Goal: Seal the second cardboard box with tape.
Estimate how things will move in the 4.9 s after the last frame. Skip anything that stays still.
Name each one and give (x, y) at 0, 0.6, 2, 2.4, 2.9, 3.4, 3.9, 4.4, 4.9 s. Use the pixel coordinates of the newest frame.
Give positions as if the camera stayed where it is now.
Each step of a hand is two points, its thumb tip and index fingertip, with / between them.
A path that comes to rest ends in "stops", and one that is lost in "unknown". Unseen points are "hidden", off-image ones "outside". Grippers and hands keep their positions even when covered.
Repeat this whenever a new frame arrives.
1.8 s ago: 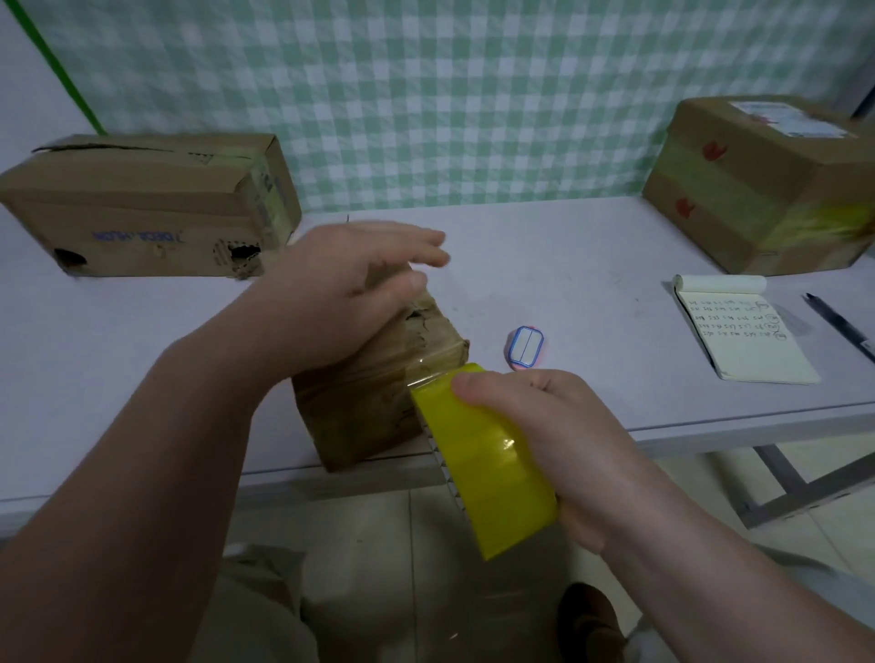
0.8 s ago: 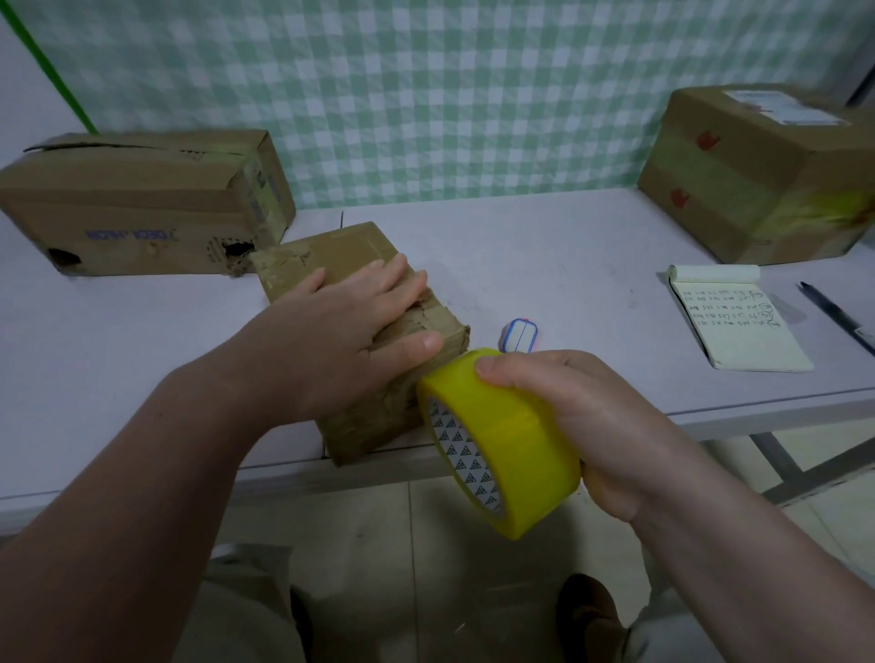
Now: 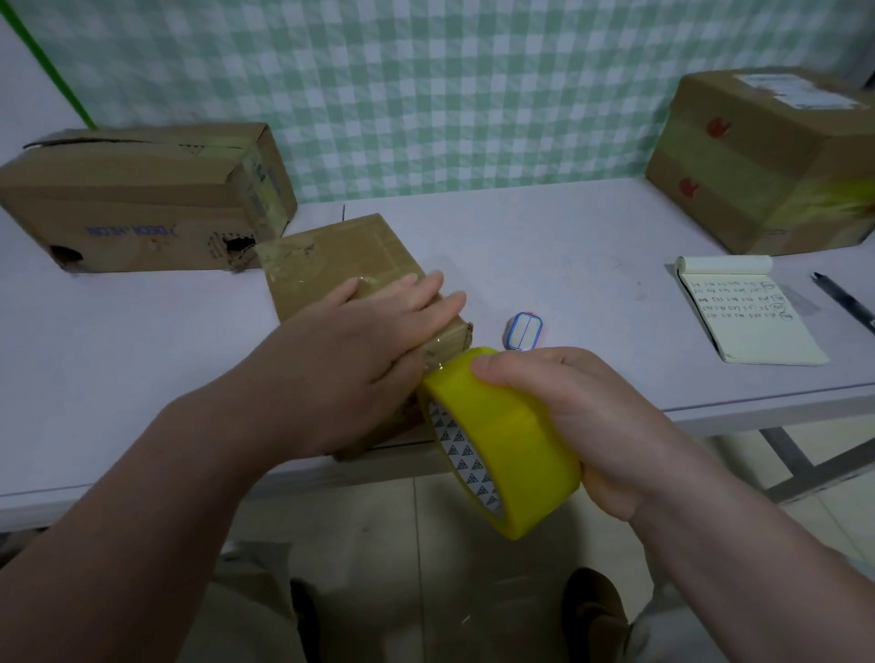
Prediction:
small brown cardboard box: (362, 332) (363, 323) (367, 320) (367, 319) (369, 315) (355, 320) (341, 314) (327, 317) (334, 315)
yellow tape roll: (500, 442) (480, 439) (479, 439) (477, 436) (473, 444) (443, 454) (382, 468) (363, 470) (360, 484)
left hand: (429, 335)/(468, 287) (422, 304)/(431, 253) (405, 290)/(415, 298) (417, 290)/(426, 303) (396, 269)/(417, 262) (342, 315)/(342, 340) (356, 384)/(379, 384) (363, 421)/(379, 372) (394, 442)/(403, 395)
right hand: (469, 376)/(464, 405) (454, 365)/(455, 403) (449, 367)/(451, 406) (438, 368)/(449, 405) (445, 369)/(446, 405) (434, 379)/(415, 409) (416, 325)/(445, 393) (344, 340)/(361, 261) (353, 337)/(370, 259)

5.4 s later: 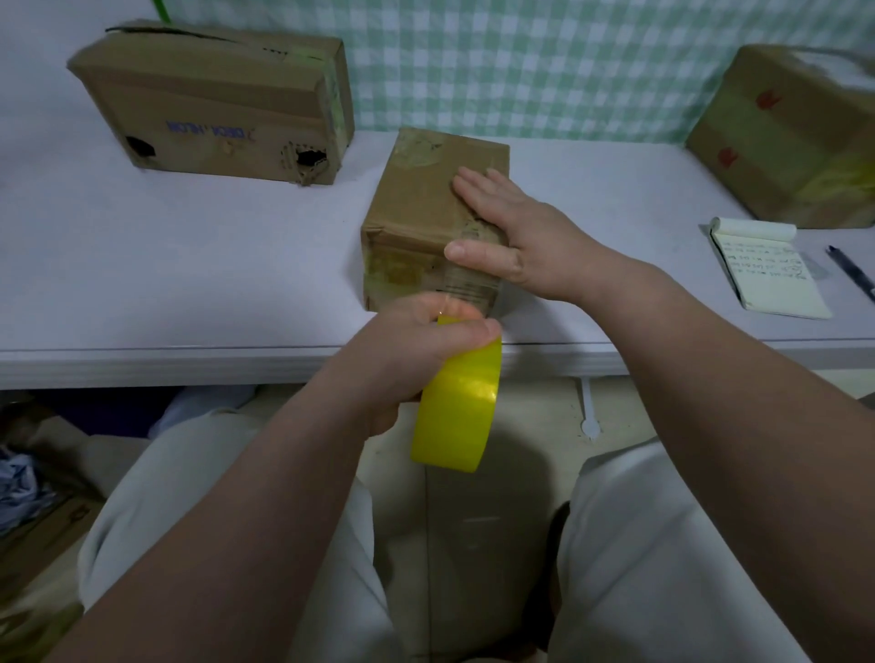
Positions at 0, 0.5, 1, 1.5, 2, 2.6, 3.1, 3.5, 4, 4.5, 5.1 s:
small pink box cutter: hidden hidden (570, 266) (573, 258) (578, 247) (542, 227) (510, 236) (507, 249) (489, 259) (557, 266) hidden
left hand: (510, 334)/(495, 329) (483, 318)/(493, 299) (484, 311)/(491, 295) (487, 312)/(498, 302) (490, 313)/(503, 309) (490, 310)/(499, 313) (490, 310)/(492, 306) (480, 302)/(493, 305) (485, 308)/(494, 309) (483, 309)/(491, 309) (487, 323)/(501, 330)
right hand: (444, 246)/(456, 174) (451, 229)/(459, 177) (567, 262)/(576, 286) (573, 255)/(562, 247) (562, 257)/(550, 231) (523, 249)/(519, 212) (496, 246)/(486, 220) (471, 261)/(475, 242) (469, 269)/(457, 257) (542, 267)/(527, 265) (534, 244)/(536, 215)

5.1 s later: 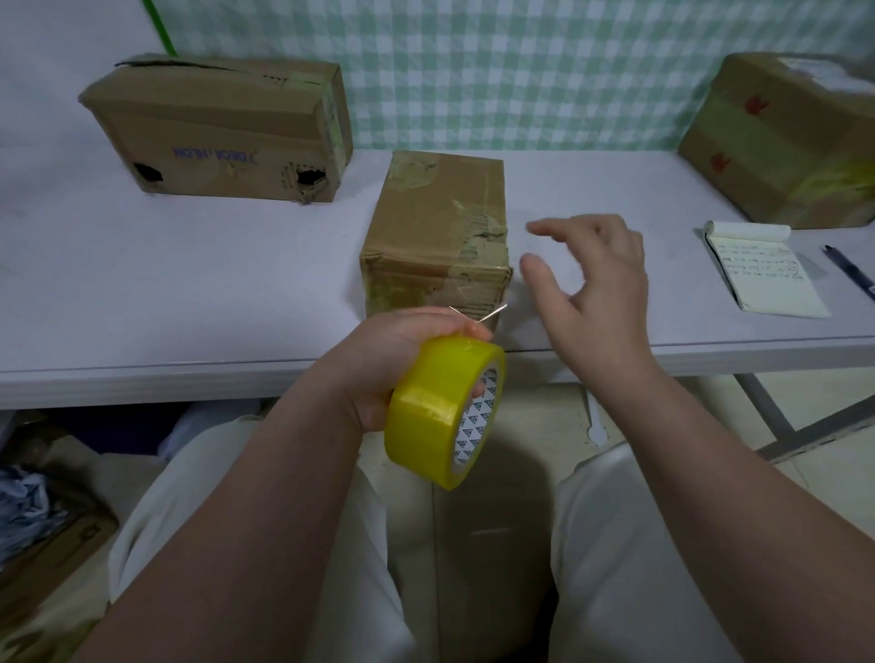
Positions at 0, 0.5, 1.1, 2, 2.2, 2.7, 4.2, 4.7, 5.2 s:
yellow tape roll: (446, 411) (445, 427) (460, 420) (535, 383) (568, 354) (644, 253) (633, 256) stops
left hand: (482, 332)/(497, 338) (482, 346)/(501, 358) (494, 337)/(511, 351) (565, 374)/(527, 254) (586, 369)/(547, 236) (474, 255)/(488, 241) (445, 221)/(456, 216) (430, 232)/(451, 209) (422, 229)/(444, 203)
right hand: (526, 253)/(528, 226) (501, 258)/(492, 234) (507, 333)/(536, 329) (564, 300)/(579, 317) (577, 292)/(595, 282) (595, 283)/(602, 250) (443, 270)/(452, 215) (437, 263)/(445, 189) (473, 258)/(480, 228)

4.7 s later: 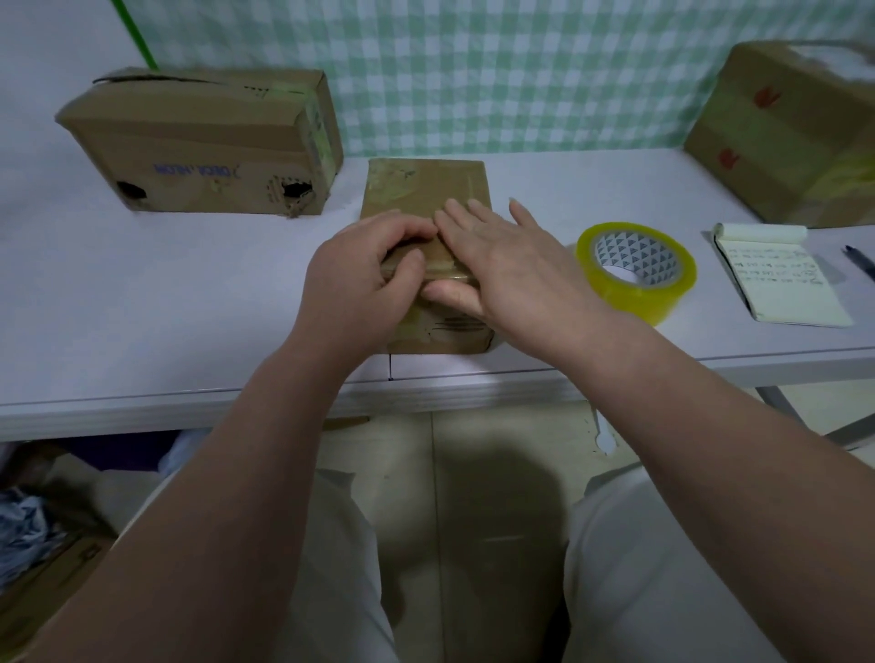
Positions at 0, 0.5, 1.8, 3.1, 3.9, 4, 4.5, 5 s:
small brown cardboard box: (428, 257) (425, 255) (421, 233) (398, 281) (435, 293) (436, 294) (440, 298) (434, 301)
yellow tape roll: (636, 271) (636, 271) (636, 271) (636, 271) (631, 269) (631, 268) (683, 106) (552, 163)
left hand: (412, 251)/(435, 225) (404, 249)/(428, 219) (370, 247)/(390, 252) (410, 252)/(402, 221) (463, 298)/(404, 272) (460, 297)/(411, 260) (453, 288)/(434, 234) (498, 293)/(441, 246)
right hand: (422, 284)/(430, 203) (461, 277)/(469, 243) (418, 247)/(466, 192) (435, 293)/(425, 274) (616, 309)/(618, 274) (620, 304)/(622, 276) (683, 103)/(679, 101) (613, 96)/(578, 121)

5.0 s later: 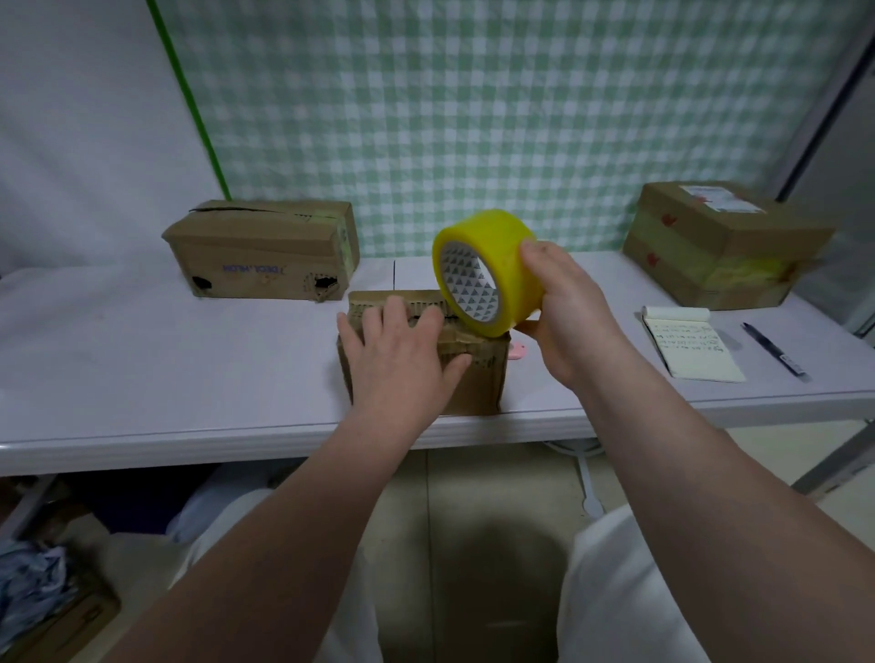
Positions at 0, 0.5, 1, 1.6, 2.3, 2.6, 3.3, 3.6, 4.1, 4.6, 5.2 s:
yellow tape roll: (488, 272) (495, 272) (516, 269) (498, 291) (489, 286) (509, 283) (478, 256) (453, 257) (408, 259) (398, 260) (399, 259)
left hand: (468, 350)/(430, 320) (470, 351)/(428, 328) (465, 254)/(457, 214) (528, 300)/(510, 235) (471, 278)/(468, 282) (481, 242)/(478, 257) (376, 204)/(381, 225) (323, 248)/(336, 249) (322, 310)/(326, 318) (330, 335)/(327, 337) (355, 347)/(369, 353)
right hand: (520, 238)/(503, 250) (527, 243)/(510, 250) (573, 216)/(534, 235) (551, 238)/(517, 275) (476, 305)/(485, 278) (480, 269)/(497, 265) (492, 280)/(495, 191) (487, 236)/(432, 165) (429, 238)/(387, 172) (421, 269)/(413, 246) (421, 272)/(406, 247)

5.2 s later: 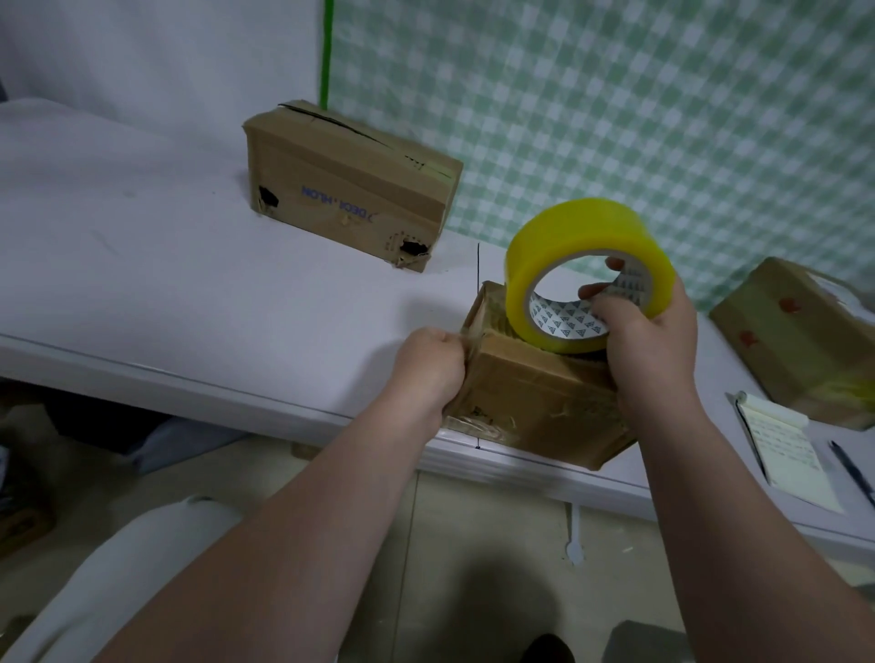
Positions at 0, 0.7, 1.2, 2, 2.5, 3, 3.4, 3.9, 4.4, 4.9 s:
small brown cardboard box: (539, 383) (548, 386) (541, 388) (569, 397) (566, 396) (571, 387) (579, 391) (592, 392) (581, 390) (583, 390)
yellow tape roll: (589, 276) (588, 275) (584, 277) (572, 279) (570, 280) (671, 312) (663, 310) (680, 305) (768, 373) (741, 398)
left hand: (456, 347)/(476, 362) (526, 341)/(471, 283) (527, 343)/(482, 333) (517, 344)/(452, 303) (574, 360)/(521, 301) (553, 352)/(512, 292) (616, 379)/(576, 323) (638, 384)/(578, 319) (605, 372)/(575, 310) (612, 374)/(576, 304)
right hand: (599, 299)/(599, 263) (598, 302)/(601, 261) (594, 295)/(600, 264) (600, 295)/(603, 279) (600, 296)/(605, 279) (711, 310)/(711, 247) (687, 323)/(701, 273) (718, 314)/(723, 238) (821, 358)/(771, 291) (790, 386)/(743, 322)

